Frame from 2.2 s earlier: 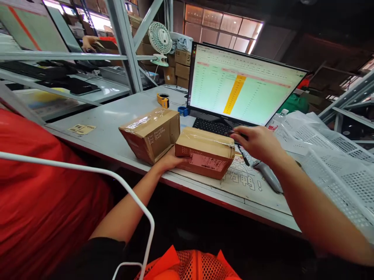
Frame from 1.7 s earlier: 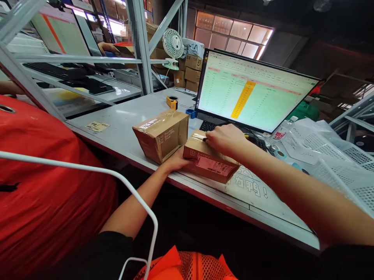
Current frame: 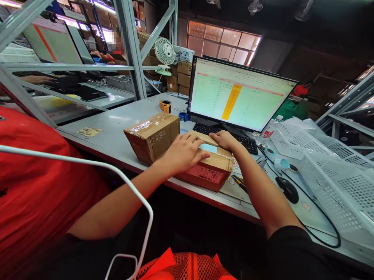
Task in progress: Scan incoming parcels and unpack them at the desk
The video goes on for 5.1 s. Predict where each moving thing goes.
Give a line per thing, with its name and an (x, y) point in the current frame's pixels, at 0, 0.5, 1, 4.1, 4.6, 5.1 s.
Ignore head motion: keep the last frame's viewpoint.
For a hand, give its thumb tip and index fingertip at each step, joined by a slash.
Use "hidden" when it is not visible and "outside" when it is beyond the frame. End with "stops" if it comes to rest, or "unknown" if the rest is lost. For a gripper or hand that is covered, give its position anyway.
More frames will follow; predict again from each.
left hand: (209, 154)/(202, 149) (190, 171)/(190, 173) (203, 154)/(204, 148) unknown
right hand: (209, 134)/(214, 144) (209, 134)/(213, 144) (205, 154)/(204, 148) unknown

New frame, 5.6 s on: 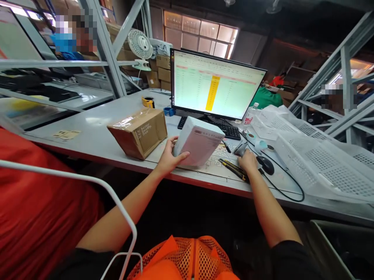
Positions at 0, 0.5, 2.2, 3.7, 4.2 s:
taped brown cardboard parcel: (139, 133) (139, 133) hidden (197, 154) (191, 139)
yellow and black utility knife: (234, 170) hidden (229, 154) (239, 161) (265, 163)
grey barcode scanner: (242, 150) (231, 160) (247, 153) stops
pale blue and white product box: (198, 143) (188, 146) (180, 123) stops
left hand: (189, 152)/(179, 137) (183, 150)/(168, 134) unknown
right hand: (240, 156)/(246, 152) (235, 170)/(233, 164) (228, 157)/(226, 152) (231, 159)/(226, 149) (248, 152)/(250, 141)

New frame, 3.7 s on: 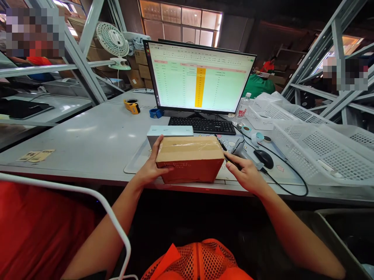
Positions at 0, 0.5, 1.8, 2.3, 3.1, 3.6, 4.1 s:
taped brown cardboard parcel: (190, 159) (178, 147) (183, 156) (174, 155) (185, 158) (188, 161) (193, 158)
yellow and black utility knife: (235, 163) (263, 163) (239, 151) (205, 146) (230, 164) (240, 169) (240, 169)
left hand: (176, 168)/(161, 136) (177, 166)/(171, 128) (179, 173)/(174, 136) (167, 172)/(154, 135) (178, 162)/(172, 142) (188, 160)/(182, 154) (194, 149)/(183, 147)
right hand: (226, 163)/(220, 151) (244, 153)/(245, 140) (230, 159)/(222, 143) (199, 149)/(185, 140) (226, 162)/(223, 151) (190, 146)/(192, 142) (197, 125)/(204, 135)

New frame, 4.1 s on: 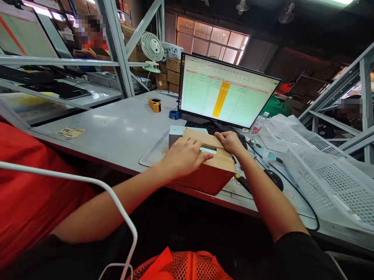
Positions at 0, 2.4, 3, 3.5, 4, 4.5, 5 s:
grey barcode scanner: (256, 170) (256, 170) (251, 166) (258, 157) (247, 153) (247, 161) (252, 168)
white product box with swirl logo: (207, 151) (217, 157) (208, 171) (207, 175) (205, 178) (205, 178) (192, 161)
left hand: (211, 155)/(201, 151) (215, 170)/(217, 164) (190, 180)/(206, 173) (189, 192)/(200, 181) (180, 186)/(189, 172) (187, 189)/(192, 172) (180, 158)/(174, 149)
right hand: (215, 133)/(220, 144) outside (248, 172)/(256, 165) (252, 165)/(255, 165) (245, 162)/(244, 161) (243, 167)/(249, 165) (266, 171)/(266, 164)

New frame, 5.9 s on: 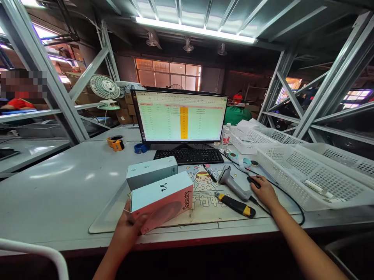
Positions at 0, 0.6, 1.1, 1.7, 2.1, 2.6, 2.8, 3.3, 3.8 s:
white product box with swirl logo: (162, 202) (162, 201) (152, 200) stops
left hand: (146, 210)/(140, 197) (146, 210)/(141, 198) (133, 222)/(105, 207) (218, 163)/(213, 156) (220, 163)/(213, 157) (218, 163)/(210, 156) (215, 161)/(206, 155) (210, 157)/(201, 152) (220, 155)/(212, 152)

